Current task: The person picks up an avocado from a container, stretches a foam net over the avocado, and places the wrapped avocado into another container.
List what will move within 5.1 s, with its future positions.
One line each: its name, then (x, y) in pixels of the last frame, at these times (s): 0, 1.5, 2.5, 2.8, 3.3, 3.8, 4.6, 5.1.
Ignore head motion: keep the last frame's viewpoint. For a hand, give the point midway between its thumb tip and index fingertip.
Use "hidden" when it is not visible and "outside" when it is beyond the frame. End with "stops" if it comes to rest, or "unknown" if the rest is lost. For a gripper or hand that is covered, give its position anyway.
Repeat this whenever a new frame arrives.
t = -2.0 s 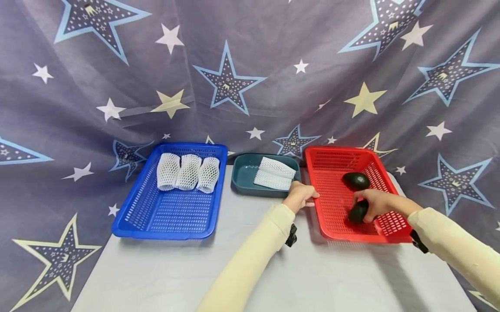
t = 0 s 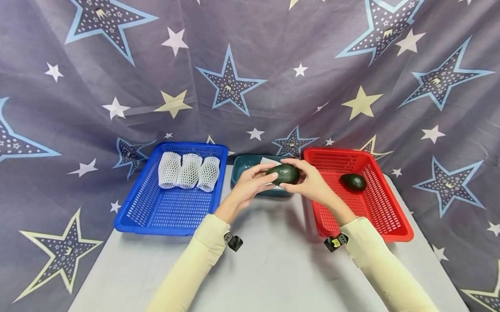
dark green avocado: (283, 174) (272, 197) (267, 209) stops
left hand: (269, 170) (258, 193) (254, 204) stops
right hand: (275, 174) (270, 195) (266, 206) (266, 206) (266, 179) (271, 160) (280, 175) (279, 171)

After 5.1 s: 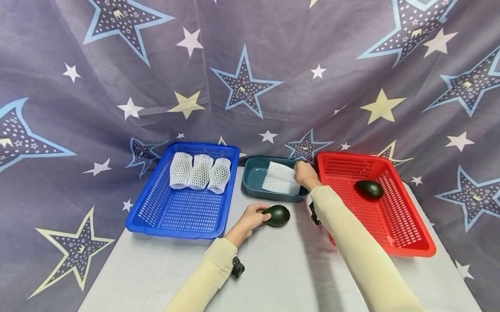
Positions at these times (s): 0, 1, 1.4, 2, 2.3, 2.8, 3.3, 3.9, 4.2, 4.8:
white foam net sleeve: (283, 173) (283, 170) (282, 177) (283, 179) (283, 179) (276, 187) (284, 191) (281, 193) (279, 200) (287, 200)
left hand: (264, 210) (272, 187) (273, 190) (271, 191) (270, 191) (274, 196) (273, 194) (272, 195) (270, 196) (270, 189)
right hand: (292, 175) (286, 178) (282, 187) (283, 191) (283, 190) (278, 189) (277, 196) (278, 194) (279, 192) (282, 195)

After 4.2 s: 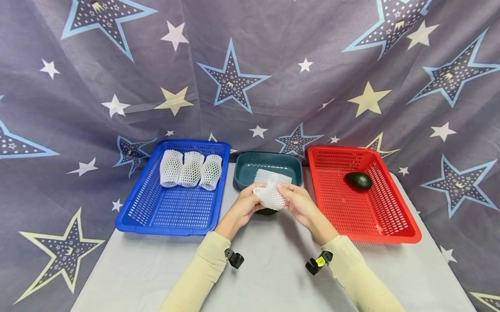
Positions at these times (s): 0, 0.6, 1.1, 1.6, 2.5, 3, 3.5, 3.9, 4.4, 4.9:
white foam net sleeve: (270, 195) (277, 195) (280, 196) (279, 196) (282, 197) (282, 197) (277, 199) (263, 197) (263, 195) (268, 201)
left hand: (261, 191) (261, 184) (263, 190) (259, 188) (262, 192) (263, 193) (255, 194) (245, 194) (246, 195) (252, 201)
right hand: (270, 187) (273, 190) (275, 190) (274, 191) (280, 197) (278, 199) (273, 200) (266, 198) (268, 193) (273, 197)

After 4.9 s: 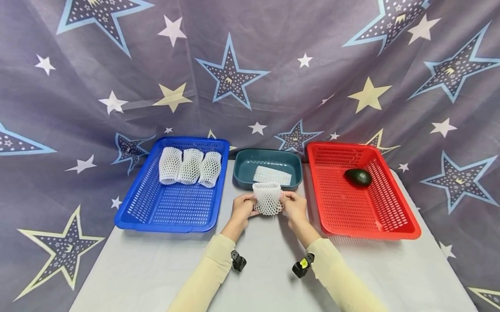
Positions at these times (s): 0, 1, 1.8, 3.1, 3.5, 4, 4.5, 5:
dark green avocado: (268, 204) (270, 206) (271, 206) (270, 202) (271, 203) (272, 193) (275, 183) (275, 186)
white foam net sleeve: (267, 198) (270, 202) (271, 202) (270, 202) (271, 203) (272, 193) (275, 182) (274, 186)
left hand: (251, 198) (252, 199) (253, 200) (251, 200) (256, 202) (258, 194) (259, 187) (258, 183)
right hand: (272, 195) (275, 202) (275, 205) (273, 202) (270, 203) (271, 196) (271, 188) (273, 189)

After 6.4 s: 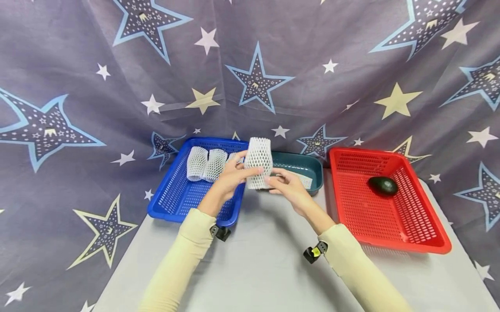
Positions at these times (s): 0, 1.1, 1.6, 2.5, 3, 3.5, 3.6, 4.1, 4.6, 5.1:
dark green avocado: (259, 163) (200, 169) (194, 181) (196, 190) (194, 194) (192, 198) stops
white foam net sleeve: (259, 163) (200, 169) (194, 181) (197, 191) (194, 194) (192, 198) stops
left hand: (251, 160) (196, 168) (187, 176) (190, 190) (187, 192) (191, 185) (198, 180) (262, 160) (329, 200) (334, 206)
right hand: (262, 174) (232, 200) (232, 201) (233, 202) (233, 202) (234, 202) (235, 202) (284, 154) (359, 135) (369, 158)

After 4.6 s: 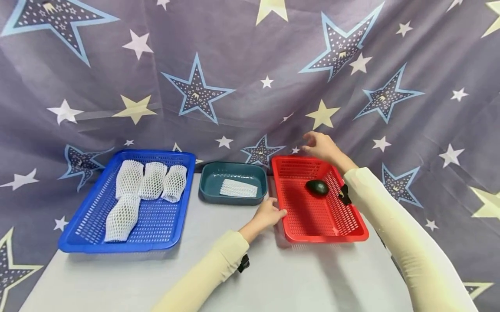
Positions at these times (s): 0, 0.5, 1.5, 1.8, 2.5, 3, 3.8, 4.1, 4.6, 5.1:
dark green avocado: (316, 188) (316, 188) (313, 187) (312, 189) (313, 179) (311, 164) (263, 182) (247, 196) (239, 199) (239, 204)
left hand: (273, 204) (277, 210) (277, 212) (276, 212) (277, 212) (277, 210) (236, 180) (234, 187) (227, 194) (226, 199)
right hand: (295, 143) (304, 163) (307, 188) (304, 190) (306, 180) (302, 163) (260, 182) (245, 194) (242, 196) (241, 200)

